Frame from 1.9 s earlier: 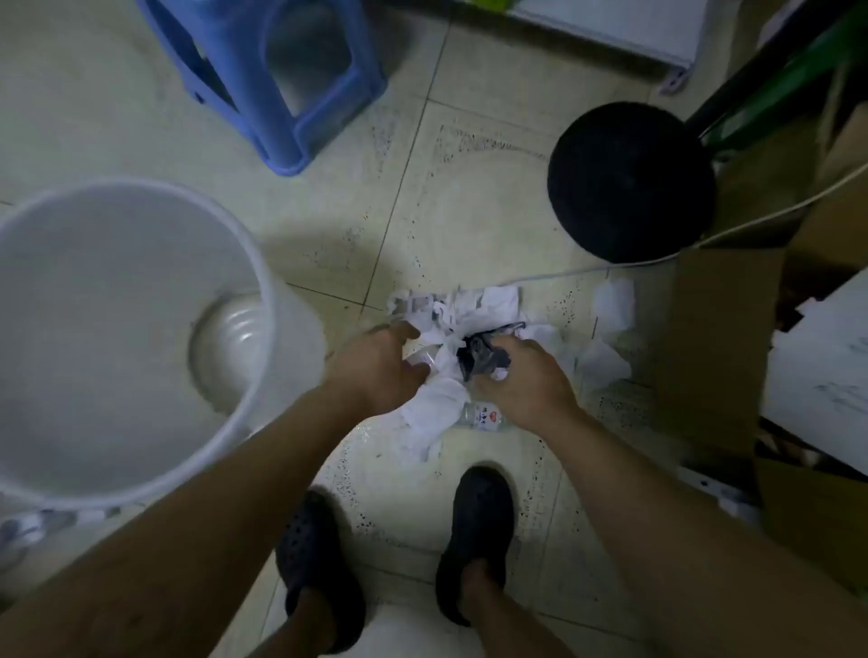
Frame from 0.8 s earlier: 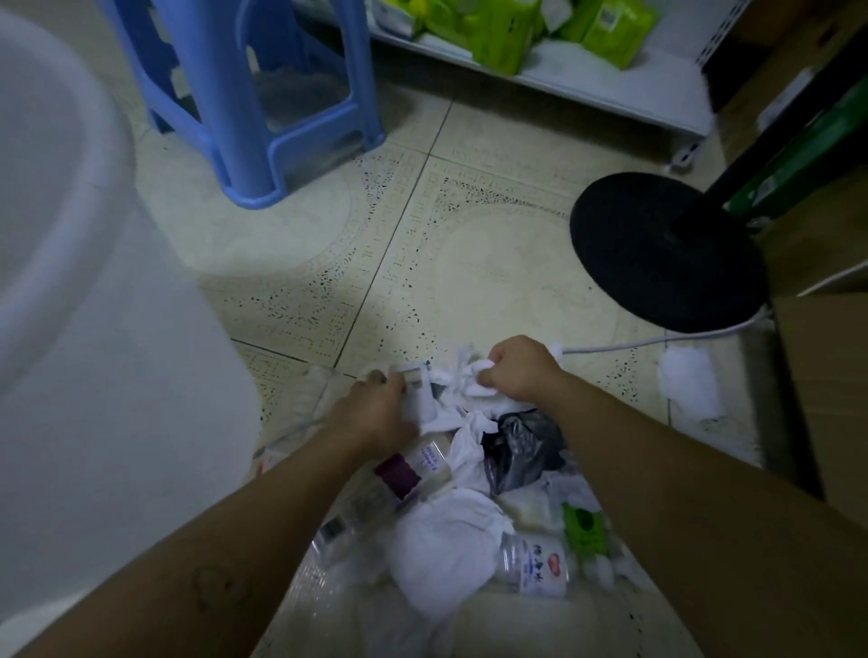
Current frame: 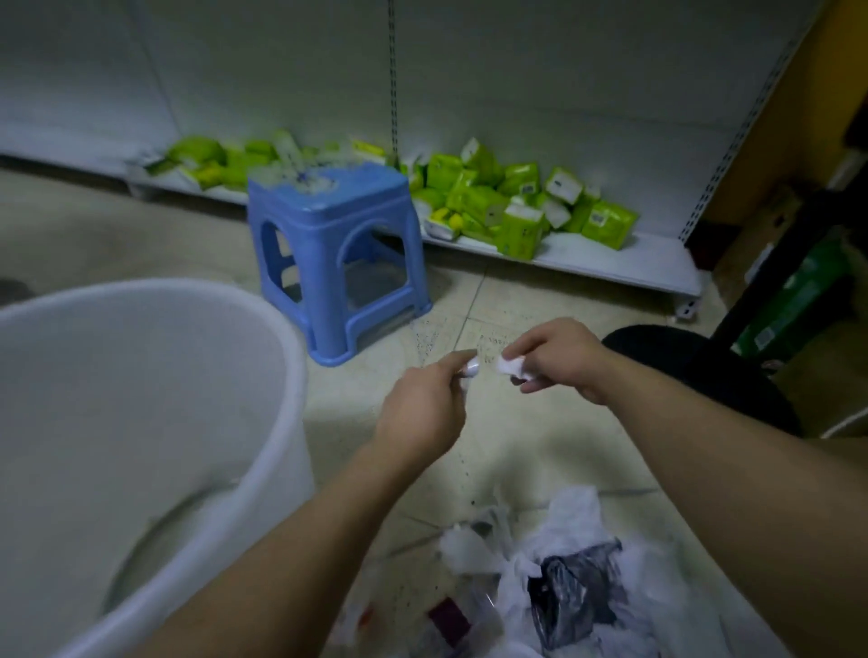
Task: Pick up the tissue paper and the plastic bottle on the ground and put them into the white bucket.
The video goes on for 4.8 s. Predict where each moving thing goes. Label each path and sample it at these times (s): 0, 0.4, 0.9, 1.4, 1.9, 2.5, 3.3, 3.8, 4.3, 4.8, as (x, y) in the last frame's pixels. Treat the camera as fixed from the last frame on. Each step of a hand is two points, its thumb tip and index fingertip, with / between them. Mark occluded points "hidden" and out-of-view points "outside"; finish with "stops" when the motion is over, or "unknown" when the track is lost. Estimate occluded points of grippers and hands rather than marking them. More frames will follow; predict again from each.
small white plastic rack: (468, 369) (264, 272) (124, 563) stops
small crumpled white tissue: (513, 366) (368, 271) hidden hidden hidden hidden hidden hidden hidden hidden
thin white tissue piece: (468, 549) (468, 549) (468, 549) (468, 549) (468, 549) (443, 538) (416, 506) (405, 473) (215, 400) (170, 413)
white tissue with gray scrap: hidden hidden hidden (498, 529) (498, 529) (480, 534) (454, 486) (462, 441) (378, 384) (352, 390)
left hand: (464, 364)/(477, 351) (264, 283)/(257, 271) (211, 365)/(206, 317) (502, 441)/(494, 394) (465, 557)/(481, 517) (421, 520)/(431, 525) (396, 503)/(406, 495) (421, 404)/(441, 395) (234, 330)/(274, 317) (184, 361)/(221, 352)
right hand: (521, 373)/(505, 361) (384, 281)/(379, 268) (293, 344)/(286, 283) (543, 424)/(539, 359) (559, 522)/(545, 478) (497, 525)/(474, 503) (453, 462)/(448, 477) (450, 407)/(456, 415) (380, 377)/(375, 384) (370, 389)/(358, 387)

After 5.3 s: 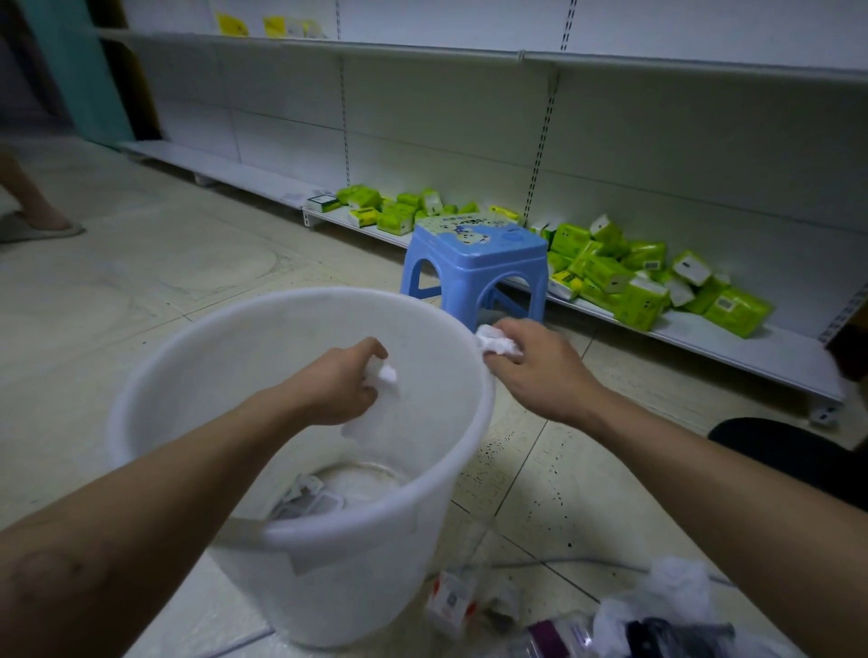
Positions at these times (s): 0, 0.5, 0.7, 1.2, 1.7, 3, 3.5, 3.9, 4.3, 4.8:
clear bottle with red and white label: (452, 598) (452, 598) (452, 598) (454, 596) (456, 594) (479, 573) (561, 479) (593, 416) (501, 311) (329, 497)
small gray scrap: hidden hidden hidden hidden hidden (520, 567) (594, 503) (615, 494) (577, 378) (396, 423)
small white tissue wad: (500, 602) (500, 602) (500, 602) (500, 602) hidden (524, 599) (625, 549) (670, 603) hidden hidden
left hand: (373, 386)/(384, 359) (465, 366)/(458, 319) (579, 425)/(579, 372) (505, 598)/(498, 565) (451, 630)/(460, 583) (496, 589)/(478, 559) (588, 513)/(563, 484) (623, 446)/(596, 409) (514, 322)/(490, 295) (372, 364)/(347, 332)
right hand: (484, 348)/(495, 357) (483, 372)/(494, 311) (540, 449)/(542, 381) (575, 587)/(550, 534) (476, 622)/(487, 620) (523, 580)/(537, 563) (592, 495)/(606, 499) (624, 499)/(629, 501) (581, 373)/(590, 378) (433, 368)/(424, 350)

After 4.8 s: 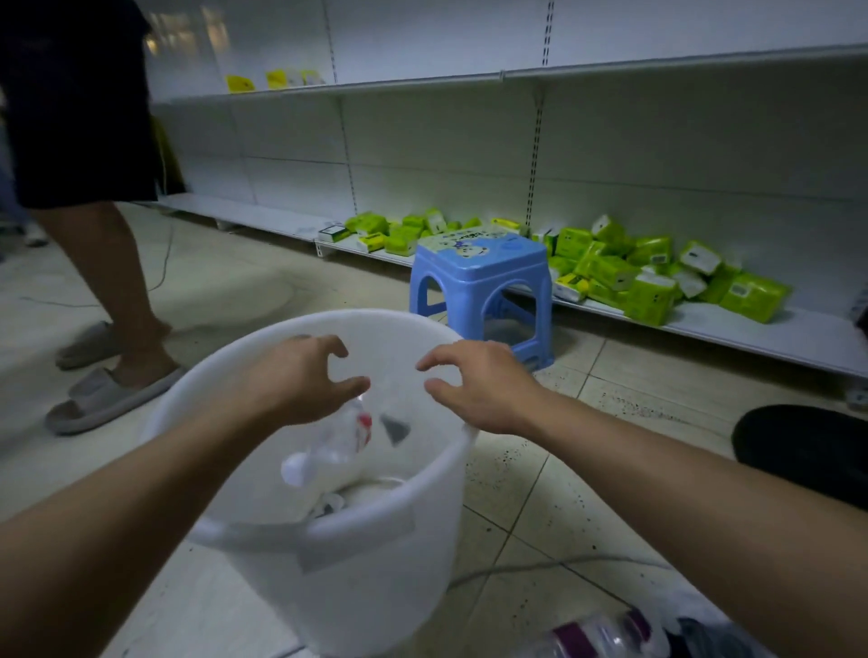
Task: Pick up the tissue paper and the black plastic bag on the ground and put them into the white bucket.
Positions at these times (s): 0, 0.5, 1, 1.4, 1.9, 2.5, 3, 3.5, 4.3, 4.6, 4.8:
white tissue scrap: hidden hidden hidden (654, 608) (627, 574) (607, 460) (462, 329) (360, 384) hidden hidden hidden
white tissue sheet: (717, 586) (717, 586) (717, 586) (717, 579) (679, 564) (698, 482) (540, 330) (424, 428) hidden hidden hidden
black plastic bag: outside outside outside outside outside outside outside outside outside outside (733, 653)
left hand: (369, 378)/(346, 350) (576, 417)/(573, 367) (682, 613)/(670, 561) (640, 640)/(646, 607) (632, 557)/(614, 558) (588, 456)/(621, 446) (451, 320)/(477, 310) (341, 383)/(367, 372) (674, 455)/(666, 402) (724, 603)/(697, 542) outside/(719, 607)
right hand: (424, 376)/(416, 360) (572, 406)/(566, 350) (779, 621)/(764, 573) (717, 594)/(710, 554) (671, 576)/(711, 579) (698, 464)/(687, 479) (565, 333)/(521, 302) (429, 386)/(399, 349) (706, 484)/(693, 406) (777, 601)/(760, 532) outside/(807, 607)

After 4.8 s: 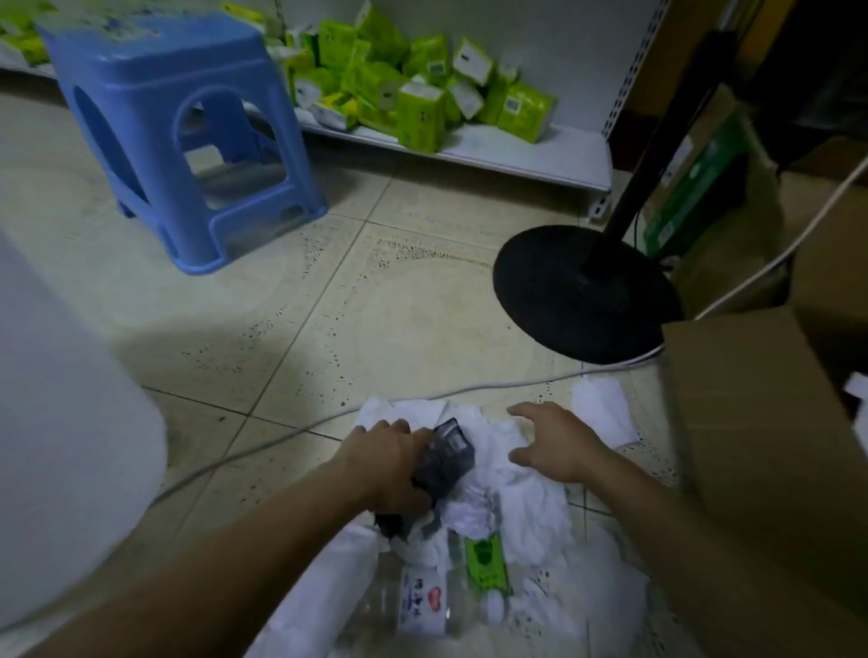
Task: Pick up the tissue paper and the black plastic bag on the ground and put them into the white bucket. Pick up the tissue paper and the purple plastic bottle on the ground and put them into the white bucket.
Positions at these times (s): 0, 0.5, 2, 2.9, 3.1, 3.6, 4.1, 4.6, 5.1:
black plastic bag: (434, 468) (438, 465) outside outside stops
flat square white tissue: (605, 410) (602, 397) outside hidden hidden hidden hidden hidden hidden
clear bottle with purple label and cap: (283, 515) (283, 515) (283, 515) (283, 515) (283, 515) (283, 515) (290, 511) (238, 447) (210, 364)
crumpled white tissue: (403, 414) (403, 414) (403, 414) (403, 414) (403, 414) (403, 414) (390, 429) (365, 421) (343, 340)
left hand: (429, 495)/(431, 430) (429, 473)/(428, 419) outside outside (137, 265)/(140, 175) (301, 463)/(309, 410) (299, 537)/(292, 495) (267, 453)/(238, 438) (250, 367)/(221, 353)
right hand: (509, 455)/(509, 405) (561, 435)/(569, 401) (29, 61)/outside outside (178, 264)/(181, 144) (408, 426)/(400, 372) (396, 433)/(398, 401) (372, 418)/(374, 425) (316, 307)/(331, 335)

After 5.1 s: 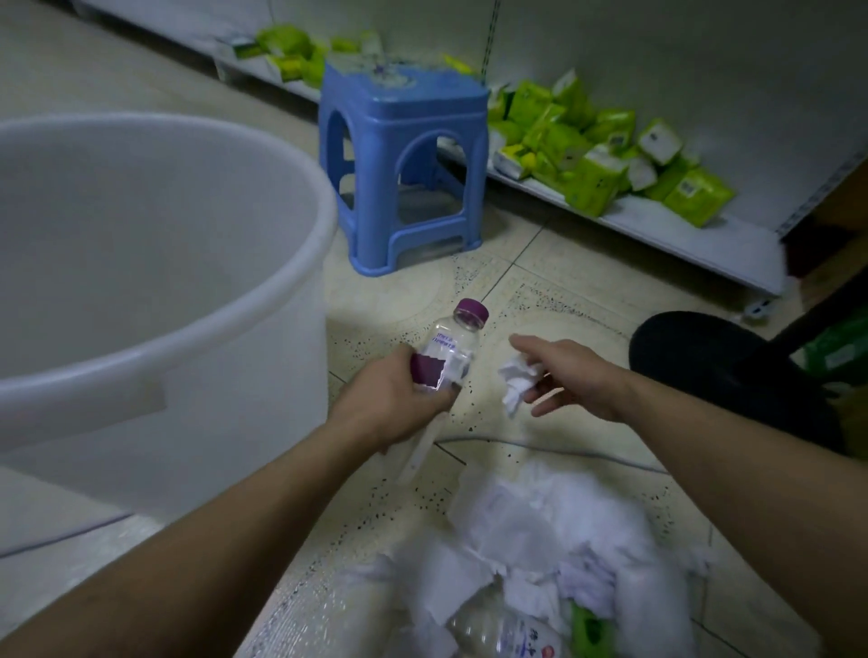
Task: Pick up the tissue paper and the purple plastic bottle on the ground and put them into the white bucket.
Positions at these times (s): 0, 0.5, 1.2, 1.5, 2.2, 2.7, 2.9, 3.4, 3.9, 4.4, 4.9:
clear bottle with purple label and cap: (430, 374) (410, 103) (79, 318) hidden hidden hidden hidden hidden hidden hidden hidden
crumpled white tissue: (518, 381) (481, 186) (226, 304) hidden hidden hidden hidden hidden hidden hidden hidden
thin white tissue piece: hidden hidden hidden hidden (518, 496) (495, 508) (498, 499) (502, 457) (468, 343) (409, 148) (146, 211)
large white tissue: hidden hidden hidden hidden (598, 518) (592, 523) (598, 522) (625, 502) (597, 462) (504, 179) (171, 191)
left hand: (463, 387)/(429, 365) (464, 143)/(408, 132) (166, 204)/(130, 153) (368, 216)/(367, 155) (518, 513)/(520, 467) (484, 526)/(481, 496) (495, 483)/(479, 501) (483, 432)/(483, 446) (532, 396)/(502, 374) (375, 157)/(398, 120) (141, 178)/(122, 184)
right hand: (512, 348)/(513, 375) (483, 202)/(490, 191) (219, 232)/(209, 185) (360, 229)/(375, 165) (594, 526)/(597, 484) (613, 541)/(609, 513) (615, 523)/(611, 515) (637, 453)/(625, 465) (602, 401)/(593, 404) (531, 176)/(525, 148) (192, 185)/(155, 164)

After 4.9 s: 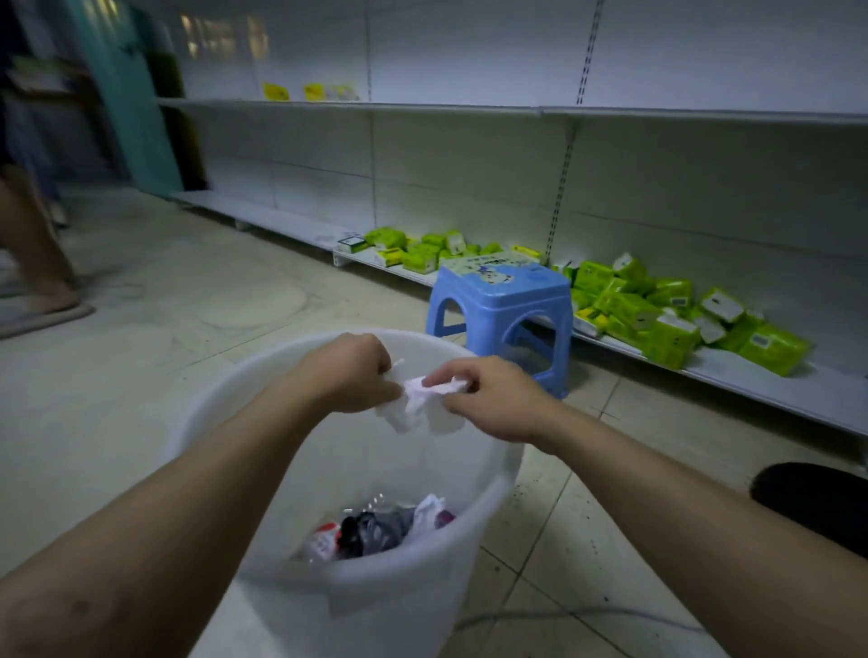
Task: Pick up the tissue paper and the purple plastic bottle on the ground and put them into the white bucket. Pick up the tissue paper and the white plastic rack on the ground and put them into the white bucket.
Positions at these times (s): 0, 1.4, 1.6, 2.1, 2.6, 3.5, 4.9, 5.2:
large white tissue: (434, 400) hidden hidden hidden hidden (422, 500) hidden hidden
white plastic rack frame: hidden hidden hidden outside (661, 550) (367, 500) hidden hidden
tiny white tissue scrap: outside outside outside outside (849, 596) hidden hidden hidden
left hand: (398, 385)/(382, 388) outside outside outside (643, 527)/(665, 511) (404, 407)/(399, 359) outside (640, 641)/outside
right hand: (446, 395)/(419, 380) outside outside outside (762, 576)/(751, 570) (445, 447)/(438, 388) outside outside

